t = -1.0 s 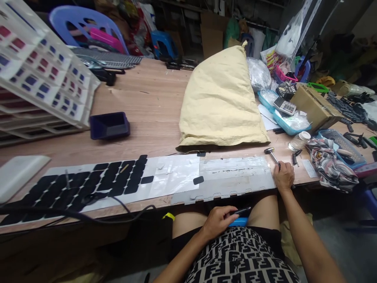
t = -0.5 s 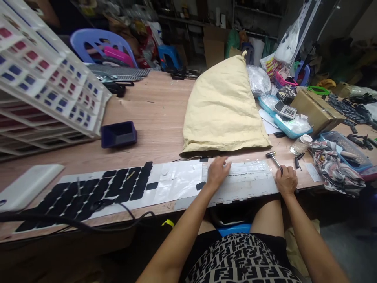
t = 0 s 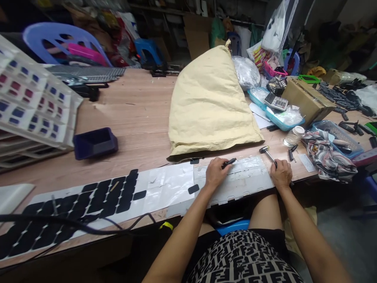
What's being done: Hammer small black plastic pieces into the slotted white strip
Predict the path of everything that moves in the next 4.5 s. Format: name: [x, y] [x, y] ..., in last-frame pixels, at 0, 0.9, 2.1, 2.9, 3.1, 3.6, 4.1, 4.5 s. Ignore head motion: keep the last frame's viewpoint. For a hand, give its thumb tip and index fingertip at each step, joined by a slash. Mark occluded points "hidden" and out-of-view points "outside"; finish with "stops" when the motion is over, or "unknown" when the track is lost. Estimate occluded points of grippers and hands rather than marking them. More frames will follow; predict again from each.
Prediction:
small metal hammer: [269, 156] [248, 171] [269, 156] [268, 156] [269, 157] [255, 163] [245, 170] [260, 158]
black plastic piece: [229, 163] [235, 167] [236, 211] hidden hidden hidden hidden hidden
black plastic piece: hidden hidden hidden [230, 147] [236, 160] [237, 166] [233, 166] [237, 165]
left hand: [229, 164]/[228, 161] [237, 169]/[237, 166] [234, 216]/[236, 212] [231, 149]/[229, 148] [233, 162]/[232, 161] [234, 168]/[235, 165] stops
right hand: [274, 164]/[275, 161] [256, 179]/[252, 174] [274, 163]/[274, 161] [274, 164]/[274, 161] [274, 164]/[274, 161] [262, 171]/[258, 168] [252, 177]/[249, 174] [267, 167]/[265, 164]

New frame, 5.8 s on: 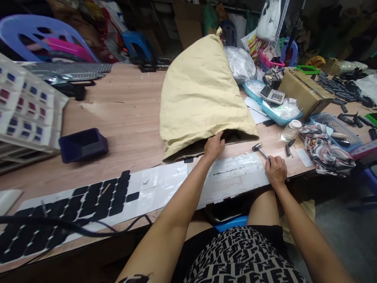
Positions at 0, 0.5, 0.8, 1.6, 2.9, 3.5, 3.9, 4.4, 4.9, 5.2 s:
small metal hammer: [262, 153] [263, 153] [262, 153] [242, 167] [263, 154] [263, 154] [263, 155] [252, 159] [243, 164] [249, 161]
black plastic piece: hidden hidden hidden hidden hidden hidden [229, 152] [232, 162] stops
left hand: [223, 140]/[223, 132] [231, 145]/[230, 144] [231, 164]/[231, 161] [233, 164]/[234, 162] [229, 215]/[233, 206] [227, 136]/[223, 136] [228, 155]/[227, 154] [232, 164]/[232, 162] stops
right hand: [269, 161]/[268, 157] [269, 161]/[268, 158] [269, 161]/[268, 157] [249, 174]/[246, 171] [269, 162]/[270, 159] [269, 163]/[269, 160] [269, 163]/[269, 160] [259, 167]/[256, 164] [250, 172]/[247, 169] [256, 168]/[254, 166]

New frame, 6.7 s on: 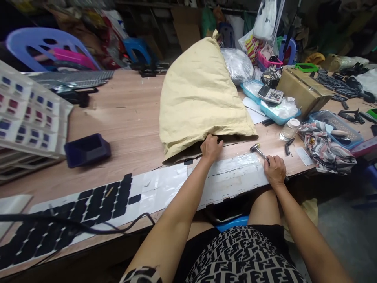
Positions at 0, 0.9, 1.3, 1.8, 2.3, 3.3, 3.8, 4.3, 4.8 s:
small metal hammer: [260, 153] [255, 157] [243, 168] [250, 158] [260, 154] [260, 155] [260, 155] [258, 156] [244, 168]
black plastic piece: hidden [230, 164] [229, 165] [230, 164] [242, 196] hidden hidden hidden hidden
black plastic piece: hidden hidden hidden hidden hidden hidden [234, 149] [232, 166] [229, 166]
left hand: [221, 141]/[219, 140] [228, 167]/[229, 164] [229, 167]/[230, 164] [229, 167]/[230, 164] [235, 198]/[240, 193] [239, 133]/[237, 134] [233, 153]/[238, 146] [232, 168]/[233, 165] [231, 167]/[233, 165]
right hand: [267, 161]/[267, 158] [262, 164]/[260, 162] [250, 173]/[247, 171] [258, 166]/[257, 164] [267, 161]/[267, 159] [267, 163]/[267, 160] [266, 163]/[266, 160] [264, 163]/[262, 161] [251, 175]/[249, 173]

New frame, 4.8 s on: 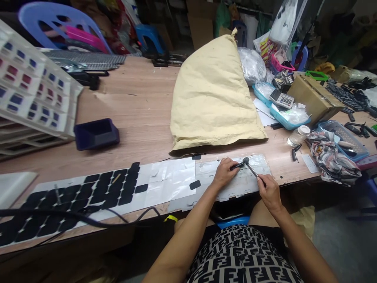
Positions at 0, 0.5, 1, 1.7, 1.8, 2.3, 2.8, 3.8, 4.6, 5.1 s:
small metal hammer: [252, 170] [260, 160] [266, 157] [266, 157] [266, 156] [265, 157] [266, 157] [245, 172] [265, 157] [265, 158]
black plastic piece: [237, 166] [238, 164] [249, 207] hidden hidden hidden hidden hidden hidden hidden
black plastic piece: hidden hidden hidden hidden hidden hidden [241, 158] [238, 149] [240, 148] [241, 147]
left hand: [238, 167]/[240, 165] [237, 168]/[240, 165] [244, 207]/[249, 202] [223, 143]/[227, 138] [221, 132]/[224, 125] [225, 136]/[226, 132] [240, 169]/[243, 161] [237, 168]/[237, 167] [237, 215]/[242, 206] [240, 148]/[239, 146]
right hand: [259, 178]/[256, 175] [267, 168]/[265, 166] [272, 165]/[272, 162] [272, 164]/[272, 162] [272, 165]/[272, 162] [272, 165]/[272, 163] [272, 165]/[272, 162] [253, 179]/[249, 177] [271, 165]/[272, 163] [271, 166]/[271, 164]

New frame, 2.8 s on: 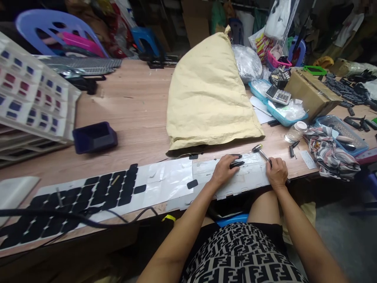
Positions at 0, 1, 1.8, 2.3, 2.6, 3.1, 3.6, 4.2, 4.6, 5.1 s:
small metal hammer: [263, 154] [241, 170] [262, 154] [262, 155] [261, 155] [249, 162] [241, 168] [263, 153] stops
black plastic piece: [238, 156] [235, 147] [237, 146] [238, 145] [234, 160] [233, 162] [231, 163] [238, 184] hidden hidden
left hand: [237, 167]/[240, 159] [234, 166]/[234, 165] [236, 213]/[240, 203] [236, 146]/[236, 144] [234, 161]/[232, 160] [234, 164]/[233, 161] [235, 164]/[234, 161] [237, 187]/[239, 183] [236, 212]/[238, 201] [204, 136]/[207, 134]
right hand: [269, 162]/[269, 159] [249, 177]/[246, 174] [268, 162]/[269, 160] [268, 163]/[268, 161] [268, 163]/[268, 160] [255, 171]/[252, 169] [249, 175]/[246, 173] [270, 161]/[270, 159] stops

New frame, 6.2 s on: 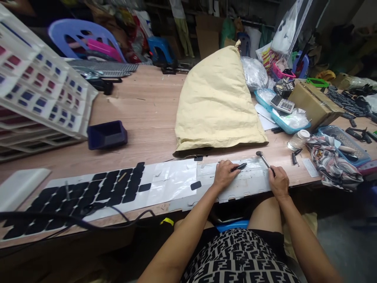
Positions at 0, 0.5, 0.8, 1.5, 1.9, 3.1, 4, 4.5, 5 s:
small metal hammer: [265, 161] [253, 169] [252, 169] [268, 157] [269, 157] [266, 160] [253, 168] [270, 157] [270, 158]
black plastic piece: [239, 167] [239, 166] [239, 166] [245, 216] [239, 215] hidden hidden hidden hidden
black plastic piece: hidden hidden hidden hidden hidden [237, 169] [238, 167] [244, 192] [241, 217]
left hand: [239, 169]/[240, 165] [239, 168]/[240, 165] [239, 168]/[240, 165] [240, 218]/[244, 212] [239, 216]/[244, 208] [238, 170]/[238, 167] [238, 169]/[239, 166] [241, 194]/[244, 189] [242, 215]/[245, 207]
right hand: [270, 169]/[269, 167] [258, 177]/[255, 175] [259, 174]/[257, 173] [274, 165]/[275, 163] [274, 164]/[275, 163] [271, 168]/[270, 166] [260, 175]/[258, 173] [276, 165]/[276, 164] [276, 165]/[276, 163]

